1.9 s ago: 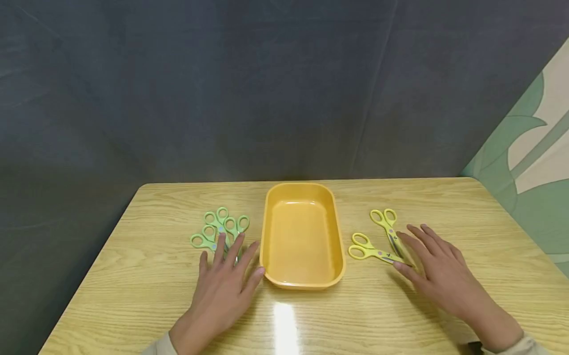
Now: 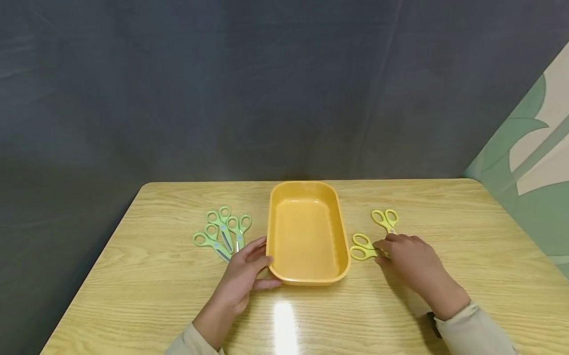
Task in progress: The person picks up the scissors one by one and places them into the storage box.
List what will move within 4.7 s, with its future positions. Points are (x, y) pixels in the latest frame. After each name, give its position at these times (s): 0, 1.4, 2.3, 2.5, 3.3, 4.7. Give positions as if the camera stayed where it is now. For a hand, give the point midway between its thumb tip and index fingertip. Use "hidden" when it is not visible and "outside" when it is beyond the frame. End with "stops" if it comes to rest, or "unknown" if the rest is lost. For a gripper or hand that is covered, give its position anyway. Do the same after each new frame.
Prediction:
yellow scissors: (373, 251) (375, 247) (376, 238) (373, 231) (344, 225) (309, 243)
right hand: (382, 256) (382, 251) (383, 243) (380, 237) (350, 229) (314, 246)

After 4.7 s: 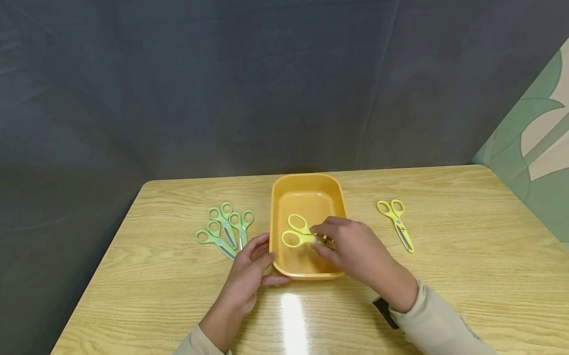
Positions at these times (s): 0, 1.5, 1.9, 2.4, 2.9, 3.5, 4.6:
yellow scissors: (312, 238) (308, 249) (307, 249) (305, 251) (306, 255) stops
right hand: (318, 240) (318, 253) (318, 253) (320, 257) (321, 260) (364, 210) (402, 221)

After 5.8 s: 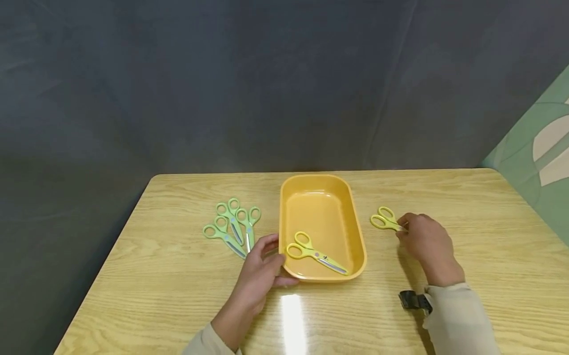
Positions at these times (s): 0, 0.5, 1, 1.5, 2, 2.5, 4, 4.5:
yellow scissors: (397, 226) (396, 226) (396, 227) (395, 218) (391, 214) (387, 214) (386, 208) (384, 207)
right hand: (405, 230) (405, 228) (406, 229) (402, 220) (397, 215) (394, 214) (391, 207) (389, 206)

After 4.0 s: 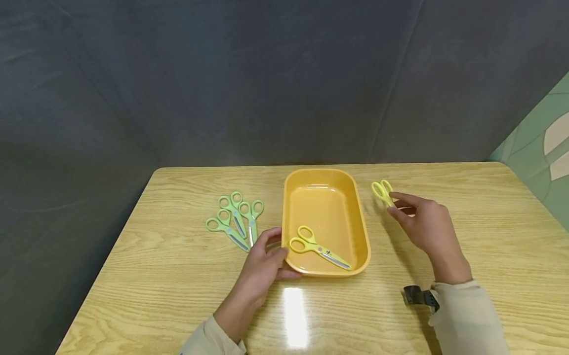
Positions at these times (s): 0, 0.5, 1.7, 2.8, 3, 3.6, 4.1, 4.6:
yellow scissors: (390, 202) (388, 200) (385, 199) (376, 199) (374, 199) (369, 200) (363, 202) (355, 205)
right hand: (396, 200) (394, 199) (391, 199) (382, 200) (380, 200) (375, 201) (368, 204) (361, 206)

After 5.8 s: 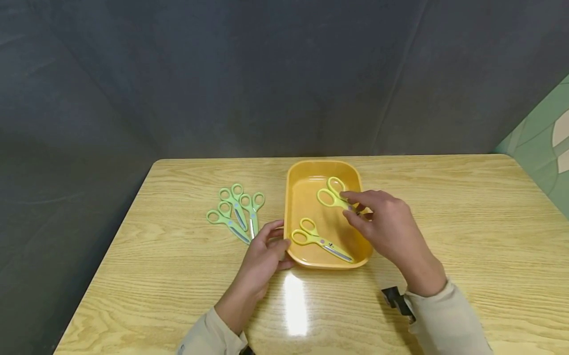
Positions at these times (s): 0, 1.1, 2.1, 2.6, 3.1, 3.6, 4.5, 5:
yellow scissors: (345, 204) (327, 216) (333, 219) (334, 222) (335, 225) (331, 229) (329, 233) (328, 232)
right hand: (350, 207) (330, 219) (337, 218) (340, 223) (342, 228) (340, 232) (334, 234) (337, 238)

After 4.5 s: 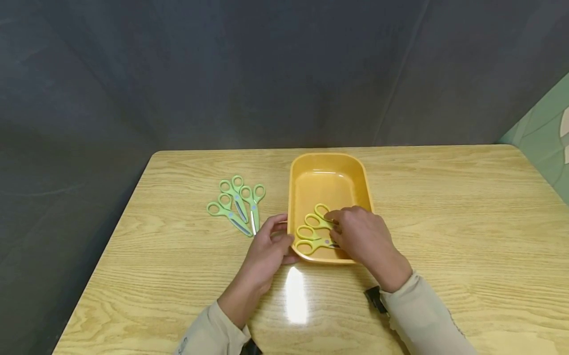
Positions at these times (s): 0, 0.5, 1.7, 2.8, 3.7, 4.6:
right hand: (336, 225) (339, 229) (333, 226) (347, 204) (378, 196) (373, 207)

